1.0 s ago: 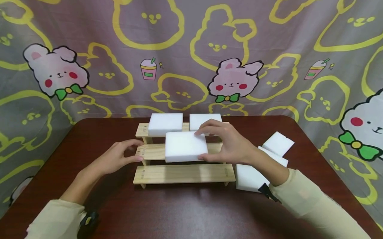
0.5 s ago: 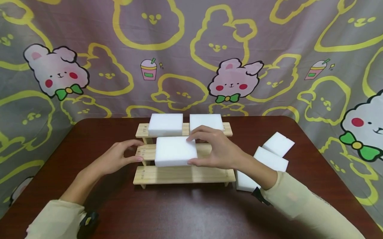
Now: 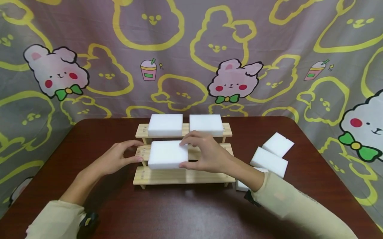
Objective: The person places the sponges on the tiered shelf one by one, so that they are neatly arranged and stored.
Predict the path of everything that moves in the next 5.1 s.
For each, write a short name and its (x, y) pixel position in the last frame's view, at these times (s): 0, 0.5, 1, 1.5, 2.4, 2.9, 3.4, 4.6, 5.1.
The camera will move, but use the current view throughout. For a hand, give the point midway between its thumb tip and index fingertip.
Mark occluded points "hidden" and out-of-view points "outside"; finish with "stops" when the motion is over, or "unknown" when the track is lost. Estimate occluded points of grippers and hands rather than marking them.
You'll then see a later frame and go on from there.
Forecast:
right hand: (179, 157) (175, 159) (177, 160) (176, 157) (175, 153) (174, 153) (174, 152) (225, 152) (246, 161)

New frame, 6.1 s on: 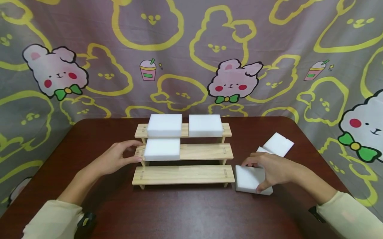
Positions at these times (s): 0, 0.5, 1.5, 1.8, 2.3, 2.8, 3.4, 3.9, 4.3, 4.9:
white rectangular sponge: (253, 180) (251, 175) (252, 164) (254, 160) (252, 155) (249, 152) (235, 154) (223, 153) (217, 153) (212, 154)
right hand: (248, 181) (247, 175) (250, 164) (251, 160) (252, 157) (253, 155) (242, 155) (232, 153) (226, 154) (220, 157)

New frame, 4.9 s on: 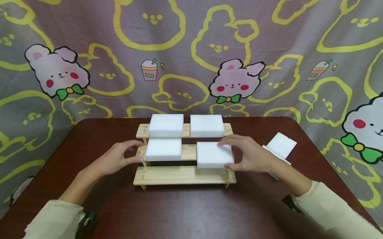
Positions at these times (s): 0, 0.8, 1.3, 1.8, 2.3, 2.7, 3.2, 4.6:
white rectangular sponge: (215, 155) (215, 154) (215, 154) (212, 152) (210, 151) stops
right hand: (222, 157) (223, 158) (224, 158) (222, 156) (220, 155) (219, 156) (218, 155) (237, 151)

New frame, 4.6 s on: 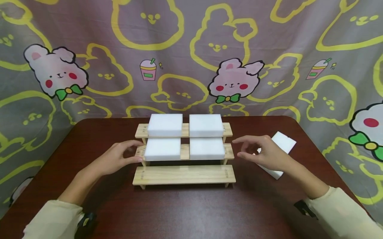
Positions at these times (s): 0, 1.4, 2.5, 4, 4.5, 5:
white rectangular sponge: (273, 171) (266, 162) (258, 159) (258, 150) (257, 155) (248, 164)
right hand: (236, 150) (265, 158) (262, 162) (266, 152) (266, 158) (259, 165)

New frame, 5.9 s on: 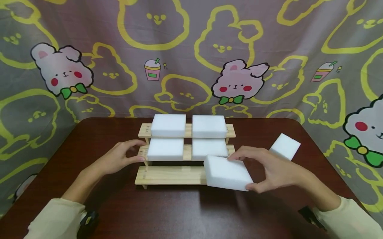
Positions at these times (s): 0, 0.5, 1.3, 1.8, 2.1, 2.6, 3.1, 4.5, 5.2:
white rectangular sponge: (228, 173) (218, 178) (202, 183) (194, 185) (190, 185) (184, 185) (180, 185) (169, 183) (169, 181)
right hand: (236, 175) (227, 180) (212, 185) (203, 186) (199, 187) (193, 188) (190, 188) (180, 187) (180, 186)

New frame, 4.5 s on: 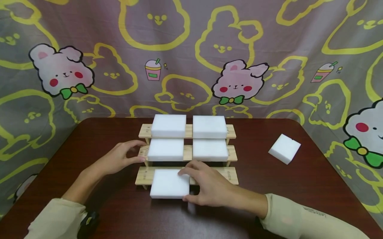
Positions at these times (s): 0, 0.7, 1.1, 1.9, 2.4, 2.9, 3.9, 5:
white rectangular sponge: (170, 183) (170, 182) (169, 181) (167, 177) (166, 175) stops
right hand: (181, 188) (180, 186) (180, 185) (179, 180) (177, 178) (178, 177) (176, 175) (184, 176)

